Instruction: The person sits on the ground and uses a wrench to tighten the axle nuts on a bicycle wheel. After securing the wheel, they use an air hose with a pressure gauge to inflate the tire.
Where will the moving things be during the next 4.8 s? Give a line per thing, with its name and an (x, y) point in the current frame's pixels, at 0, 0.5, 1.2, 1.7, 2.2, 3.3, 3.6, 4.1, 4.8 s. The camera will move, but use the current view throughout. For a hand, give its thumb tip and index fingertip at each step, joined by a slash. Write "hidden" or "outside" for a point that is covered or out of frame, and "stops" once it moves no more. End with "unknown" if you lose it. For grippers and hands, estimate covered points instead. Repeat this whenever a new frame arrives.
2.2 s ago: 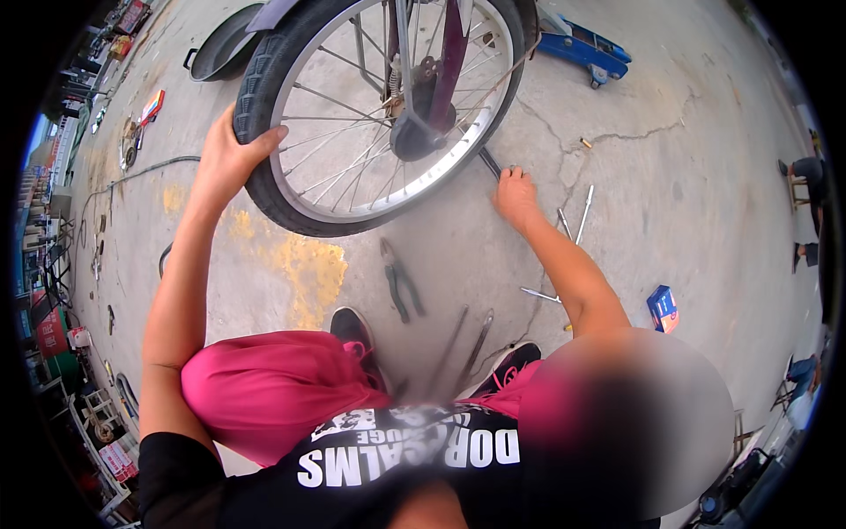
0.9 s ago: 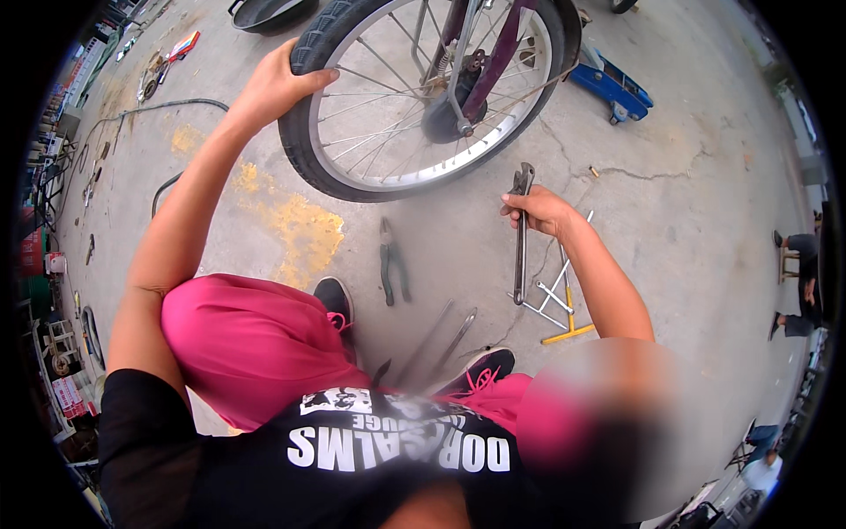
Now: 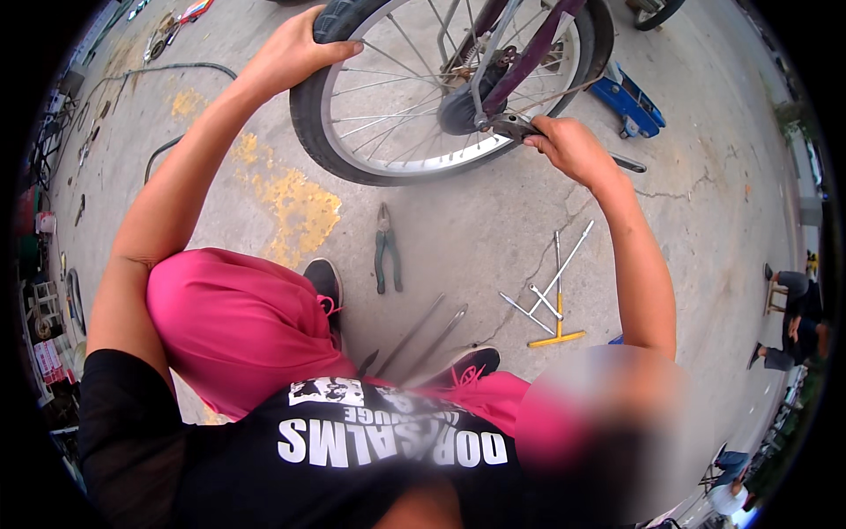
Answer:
large adjustable wrench: (562, 143) (559, 122) (520, 146) (420, 170) (523, 180) (551, 118) (517, 154) (432, 169) (565, 137)
left hand: (360, 47)/(340, 25) (359, 47)/(340, 24) (356, 47)/(340, 24) (357, 45)/(339, 25) (362, 47)/(341, 21) (360, 45)/(351, 11) (365, 45)/(356, 6) (361, 47)/(340, 23) (361, 46)/(352, 18)
right hand: (528, 141)/(545, 138) (524, 129)/(539, 121) (506, 140)/(519, 156) (473, 142)/(447, 147) (517, 170)/(523, 190) (524, 122)/(545, 116) (506, 148)/(511, 159) (477, 138)/(458, 144) (538, 136)/(564, 138)

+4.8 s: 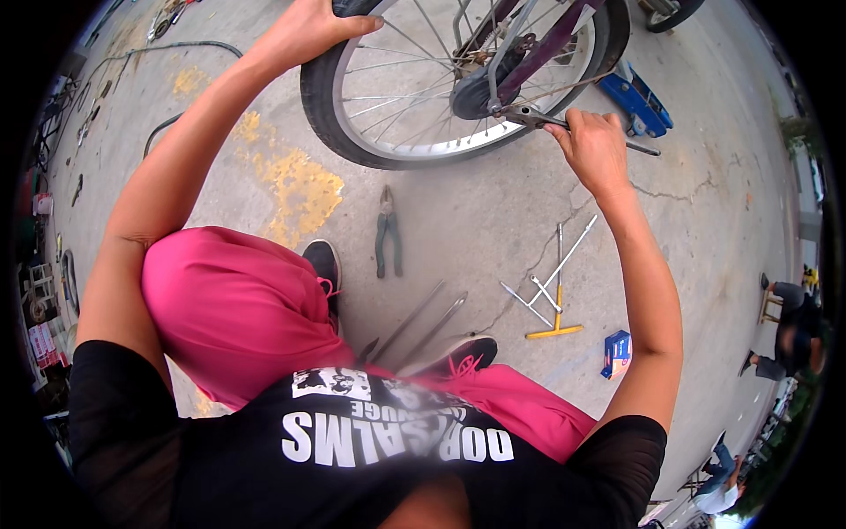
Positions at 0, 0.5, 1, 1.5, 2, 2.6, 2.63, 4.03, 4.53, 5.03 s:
large adjustable wrench: (576, 130) (571, 99) (547, 134) (430, 151) (496, 231) (562, 226) (565, 223) (552, 285) (557, 241) (559, 244)
green-handled pliers: (387, 227) (387, 227) (387, 227) (387, 227) (387, 227) (387, 227) (387, 227) (389, 228) (394, 181) (425, 145)
spoked bicycle front wheel with purple fork: (459, 66) (459, 64) (462, 65) (460, 66) (470, 78) (512, 116) (520, 117) (537, 117) (556, 120) (561, 121)
left hand: (378, 23)/outside (379, 21)/outside (383, 25)/outside (377, 25)/outside (403, 57)/(382, 27) (522, 185)/(490, 111) (533, 180)/(499, 125) (403, 232)/(380, 219) (397, 173)/(408, 177) (437, 147)/(450, 153)
right hand: (549, 127)/(576, 130) (542, 106)/(566, 100) (531, 133)/(552, 141) (478, 130)/(453, 132) (490, 209)/(490, 235) (555, 204)/(546, 220) (559, 206)/(548, 216) (566, 240)/(540, 206) (544, 238)/(529, 202) (544, 236)/(532, 201)

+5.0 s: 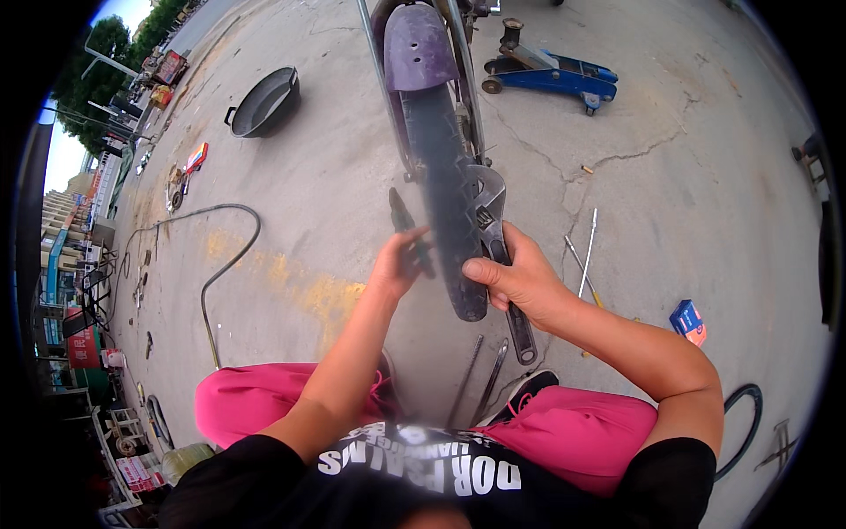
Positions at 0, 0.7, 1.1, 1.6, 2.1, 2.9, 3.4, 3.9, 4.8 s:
large adjustable wrench: (501, 262) (504, 286) (503, 287) (509, 286) (506, 287) (510, 294) (506, 292) (529, 224) (506, 221)
green-handled pliers: (407, 231) (411, 215) (406, 211) (407, 219) (411, 219) (420, 224) (418, 222) (410, 224) hidden
spoked bicycle front wheel with purple fork: (442, 165) (370, 179) (370, 183) (381, 184) (377, 189) (379, 195) (377, 191) (434, 170) (436, 171)
left hand: (408, 230)/(425, 228) (419, 230)/(432, 217) (420, 235)/(427, 209) (423, 241)/(430, 217) (432, 245)/(439, 230) (438, 250)/(439, 216) (433, 232)/(414, 216) (427, 231)/(424, 219) (433, 230)/(424, 213)
right hand: (465, 264)/(470, 239) (475, 262)/(477, 241) (475, 262)/(475, 239) (481, 258)/(476, 237) (478, 259)/(476, 239) (485, 255)/(480, 238) (482, 253)/(480, 241) (518, 207)/(521, 209) (498, 209)/(505, 192)

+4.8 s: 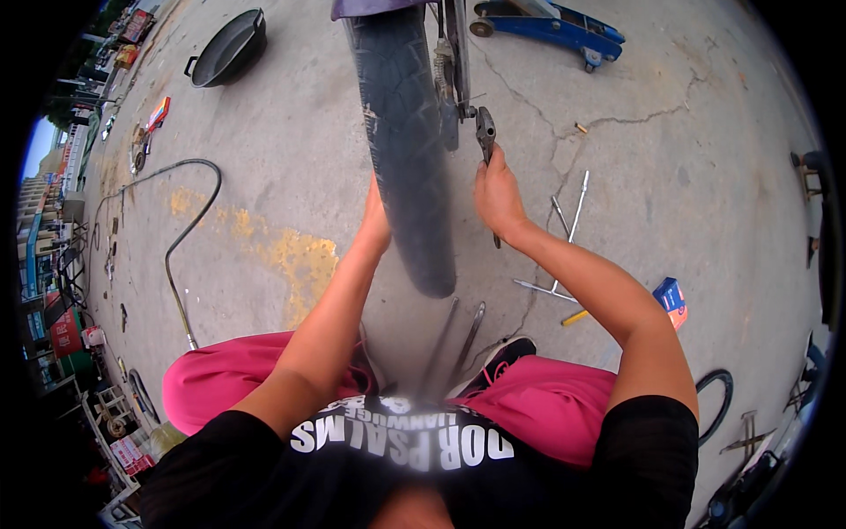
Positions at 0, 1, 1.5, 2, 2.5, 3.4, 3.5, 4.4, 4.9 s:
large adjustable wrench: (492, 179) (486, 178) (487, 171) (485, 174) (488, 184) (480, 43) (494, 50) hidden hidden
green-handled pliers: hidden hidden (380, 150) (382, 149) (396, 166) hidden hidden (398, 175) (409, 169)
spoked bicycle front wheel with purple fork: (407, 126) (407, 126) (407, 126) (407, 126) (407, 126) (413, 122) (422, 122) (442, 135) (444, 113)
left hand: (408, 185)/(398, 165) (413, 170)/(411, 156) (409, 169)/(410, 159) (418, 173)/(412, 160) (416, 178)/(410, 166) (417, 180)/(416, 165) (410, 189)/(405, 171) (418, 192)/(412, 174) (429, 184)/(406, 159)
right hand: (483, 165)/(493, 145) (480, 163)/(489, 141) (476, 144)/(491, 147) (474, 141)/(487, 147) (478, 233)/(484, 235) outside outside (500, 203)/(494, 205) (513, 248)/(511, 229)

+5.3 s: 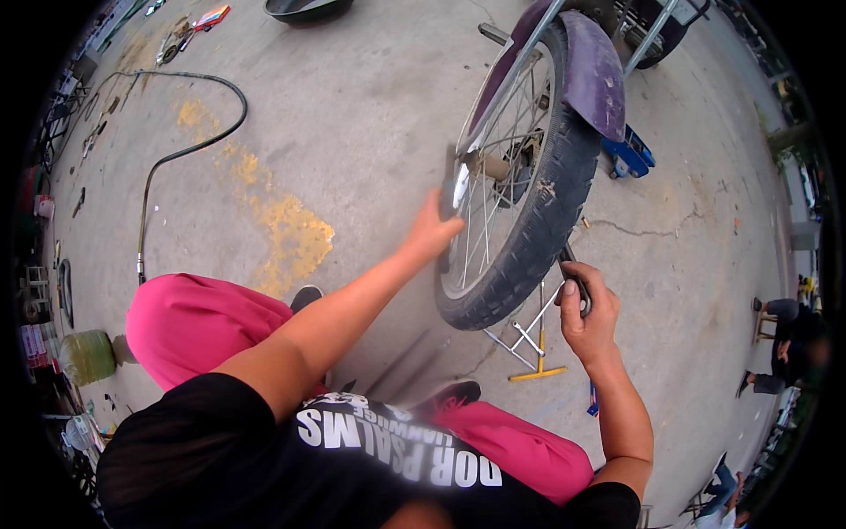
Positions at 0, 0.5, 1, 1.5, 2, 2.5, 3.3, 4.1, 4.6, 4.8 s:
large adjustable wrench: (568, 254) hidden hidden hidden (556, 245) (582, 185) (574, 147) (536, 211) (521, 247) (536, 242)
spoked bicycle front wheel with purple fork: (516, 172) (510, 170) (510, 180) (510, 172) (506, 178) (494, 179) (531, 178) (538, 179) (526, 178) (521, 182)
right hand: (566, 284)/(568, 259) (626, 67)/(606, 79) (535, 167)/(529, 179) (512, 262)/(498, 262) (573, 277)/(554, 251) (590, 191)/(590, 171) (586, 84)/(584, 97) (514, 223)/(507, 233) (503, 287)/(501, 279) (521, 282)/(520, 286)

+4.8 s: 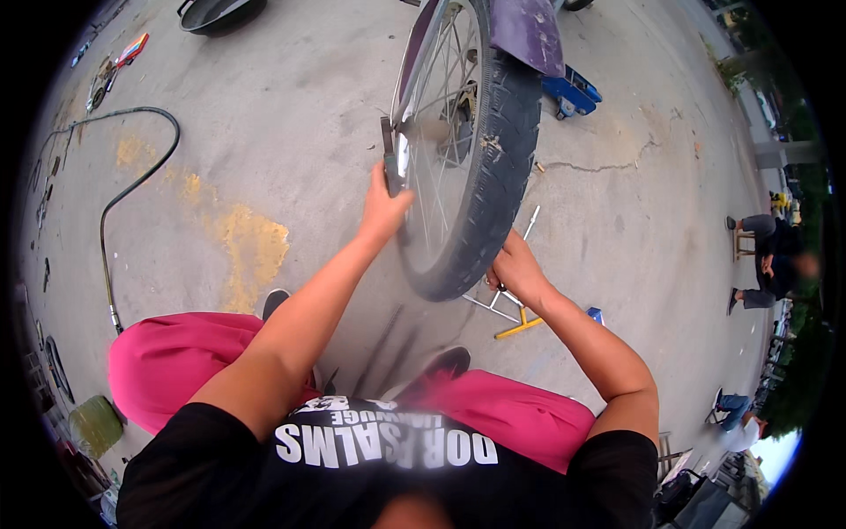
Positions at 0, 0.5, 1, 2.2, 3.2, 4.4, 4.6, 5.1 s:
large adjustable wrench: (490, 196) (544, 165) (615, 173) (587, 192) (464, 200) (464, 198) (451, 216) (411, 188)
green-handled pliers: (393, 172) (390, 177) (396, 178) (347, 246) stops
spoked bicycle front wheel with purple fork: (463, 138) (454, 141) (452, 140) (458, 128) (454, 118) (458, 122) stops
left hand: (409, 192)/(391, 163) (402, 187)/(393, 174) (410, 192)/(394, 173) (361, 200)/(355, 189) outside/(500, 6) outside/(505, 3) stops
right hand: (482, 239)/(483, 242) (541, 159)/(543, 171) (593, 203)/(581, 203) (558, 225)/(569, 216) (490, 237)/(499, 255) (482, 238)/(490, 251) (447, 253)/(452, 270) (389, 195)/(390, 201)

